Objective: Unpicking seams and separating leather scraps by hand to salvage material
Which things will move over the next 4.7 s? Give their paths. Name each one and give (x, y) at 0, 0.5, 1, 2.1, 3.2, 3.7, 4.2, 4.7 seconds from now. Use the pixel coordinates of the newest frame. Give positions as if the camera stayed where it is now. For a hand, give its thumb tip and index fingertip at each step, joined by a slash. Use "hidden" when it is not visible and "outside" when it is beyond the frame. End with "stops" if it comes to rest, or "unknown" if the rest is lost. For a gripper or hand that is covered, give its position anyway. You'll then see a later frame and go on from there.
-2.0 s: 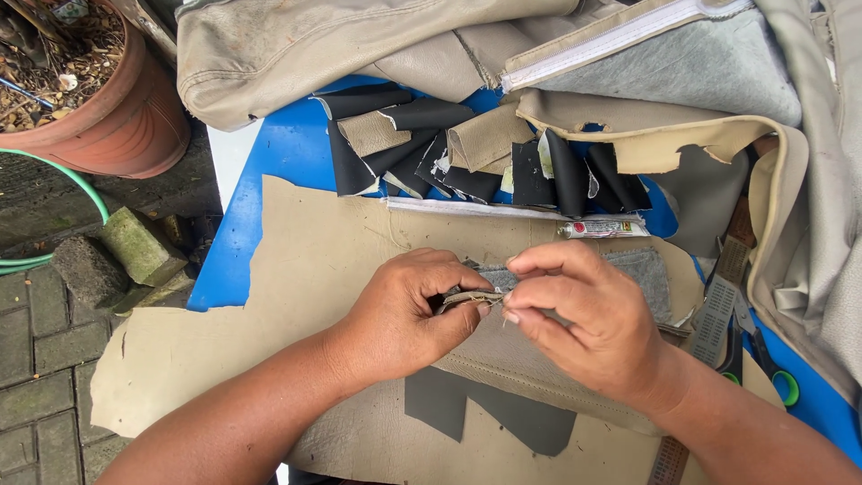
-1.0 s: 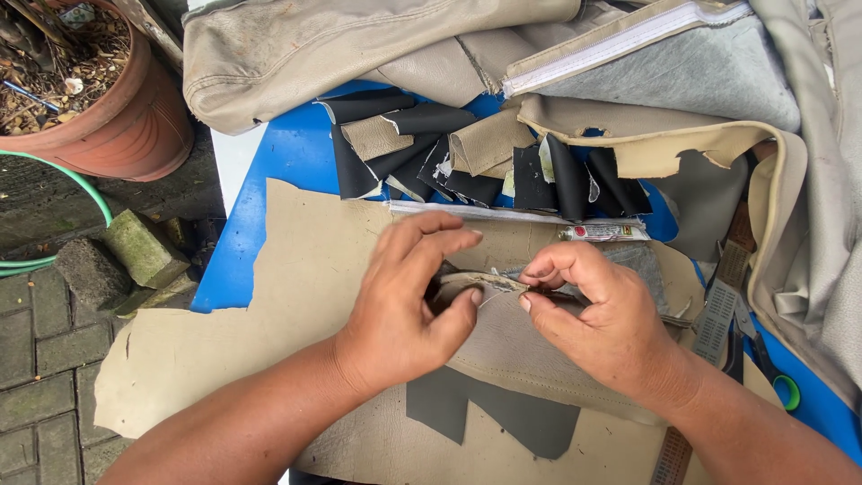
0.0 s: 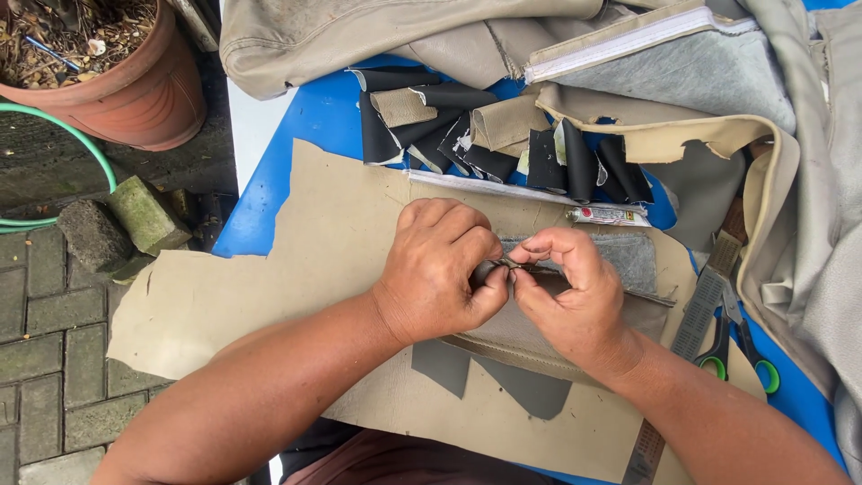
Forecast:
stitched beige leather scrap with grey suede backing: (552, 303) (547, 302) (539, 292) (533, 293) stops
left hand: (503, 263)/(489, 256) (490, 261)/(484, 266) (500, 260)/(492, 243) (498, 277)/(495, 273) (496, 280)/(502, 275) (497, 278)/(506, 273) (497, 279)/(507, 271) (509, 282)/(514, 277)
right hand: (516, 268)/(530, 248) (509, 273)/(520, 253) (512, 274)/(524, 250) (511, 265)/(515, 273) (525, 263)/(526, 257) (526, 268)/(514, 267) (521, 264)/(520, 267) (547, 266)/(545, 267)

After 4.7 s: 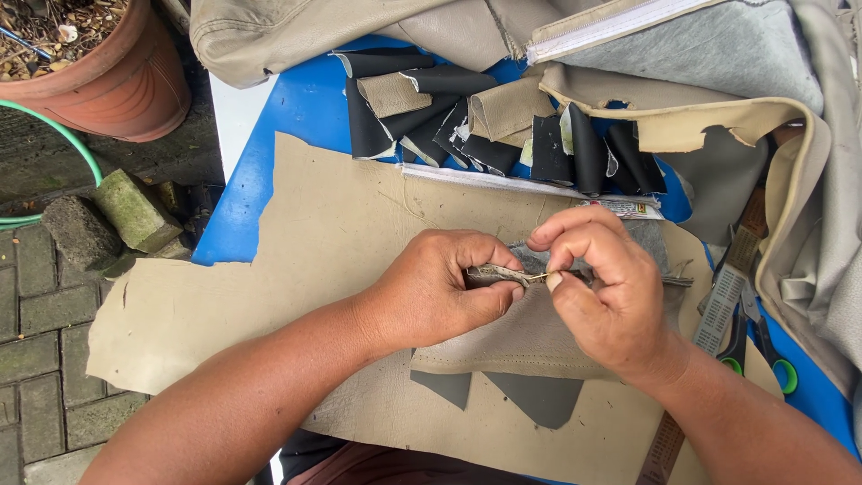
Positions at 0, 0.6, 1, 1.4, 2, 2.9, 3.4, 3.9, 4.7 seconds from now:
left hand: (517, 291)/(521, 284) (507, 275)/(517, 277) (493, 276)/(500, 274) (497, 285)/(513, 259) (498, 271)/(493, 275) (498, 276)/(509, 247) (517, 284)/(508, 258) (489, 275)/(503, 274) (506, 283)/(511, 285)
right hand: (558, 274)/(556, 275) (535, 281)/(538, 279) (527, 275)/(526, 268) (526, 271)/(526, 268) (533, 271)/(537, 271) (558, 254)/(556, 257) (533, 275)/(543, 254) (537, 276)/(530, 273) (536, 271)/(530, 278)

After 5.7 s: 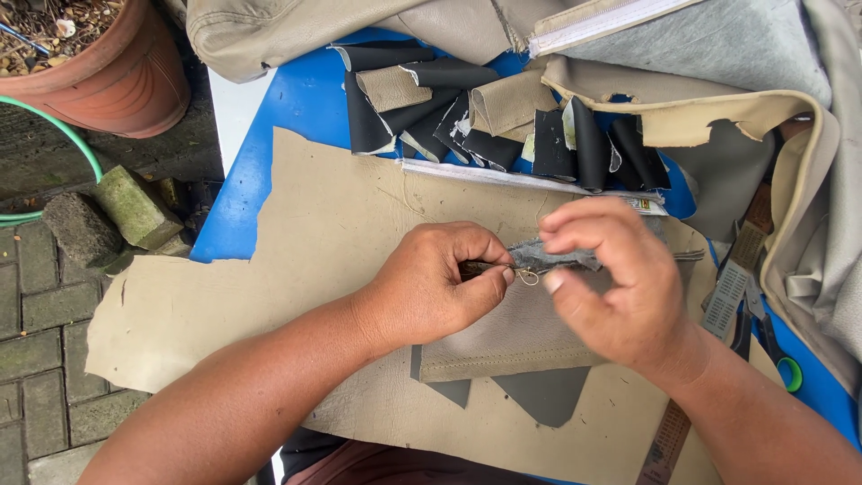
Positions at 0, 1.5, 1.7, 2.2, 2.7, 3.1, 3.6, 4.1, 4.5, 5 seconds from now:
stitched beige leather scrap with grey suede backing: (539, 303) (559, 275) (549, 280) (559, 287) (559, 288) (540, 300) stops
left hand: (506, 273)/(511, 276) (504, 278)/(526, 240) (483, 248)/(507, 234) (499, 265)/(502, 252) (492, 251)/(492, 244) (491, 253)/(511, 258) (486, 262)/(504, 258) (486, 266)/(505, 261) (486, 270)/(508, 267) (479, 269)/(505, 264)
right hand: (549, 266)/(552, 252) (520, 321)/(540, 268) (539, 280)/(532, 272) (574, 279)/(533, 261) (621, 246)/(580, 270) (515, 279)/(519, 261) (517, 268)/(521, 258) (548, 257)/(547, 249) (556, 251)/(553, 257) (510, 283)/(515, 251)

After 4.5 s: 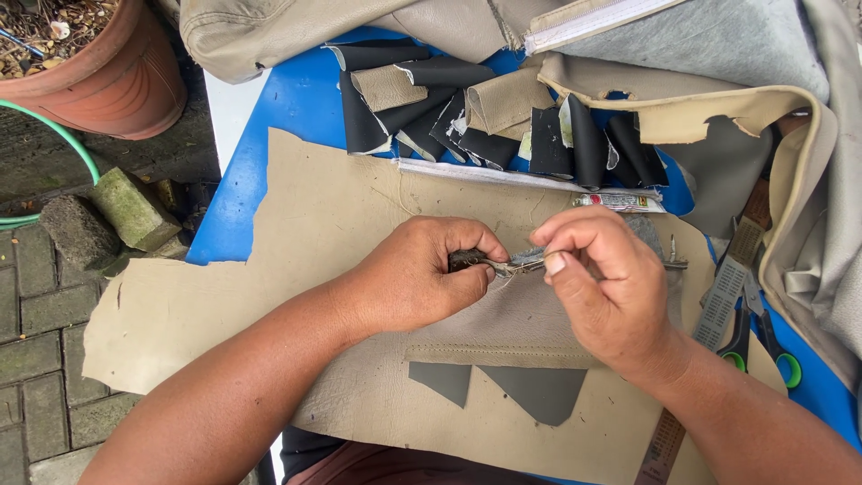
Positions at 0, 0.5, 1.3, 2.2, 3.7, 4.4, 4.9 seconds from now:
stitched beige leather scrap with grey suede backing: (532, 299) (532, 300) (551, 258) (533, 231) (535, 241) stops
left hand: (484, 270)/(506, 266) (477, 269)/(503, 264) (485, 256)/(493, 280) (503, 262)/(476, 279) (507, 267)/(492, 280) (512, 279)/(489, 291) (513, 274)/(497, 295)
right hand: (554, 250)/(551, 256) (508, 283)/(513, 250) (543, 262)/(552, 289) (533, 270)/(530, 268) (549, 266)/(542, 266) (567, 257)/(567, 267) (543, 262)/(549, 268)

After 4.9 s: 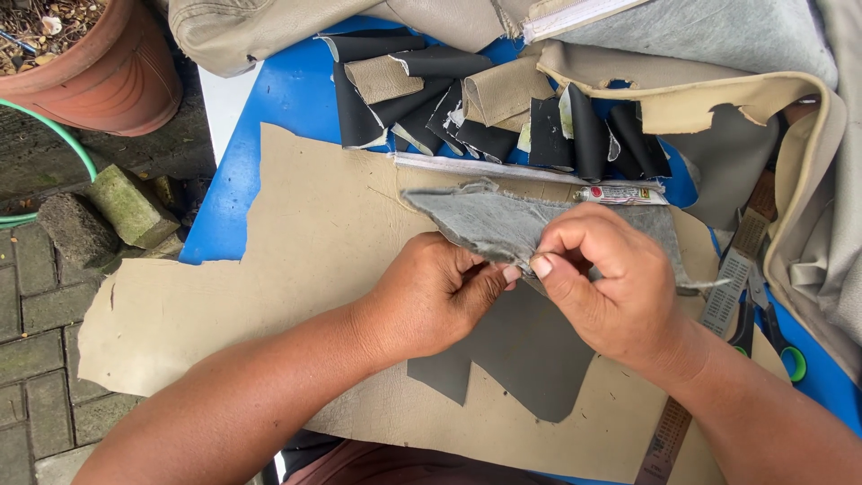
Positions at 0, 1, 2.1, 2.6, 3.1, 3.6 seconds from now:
stitched beige leather scrap with grey suede backing: (536, 240) (543, 243) (542, 246) (544, 220) (543, 298) (560, 307)
left hand: (510, 269)/(494, 291) (512, 271)/(521, 280) (508, 275)/(477, 296) (483, 252)/(466, 255) (467, 202)/(470, 201) (511, 250)/(503, 254)
right hand: (540, 256)/(547, 262) (544, 249)/(542, 259) (535, 274)/(541, 269) (582, 229)/(578, 212) (518, 255)/(517, 239) (513, 260)/(516, 241)

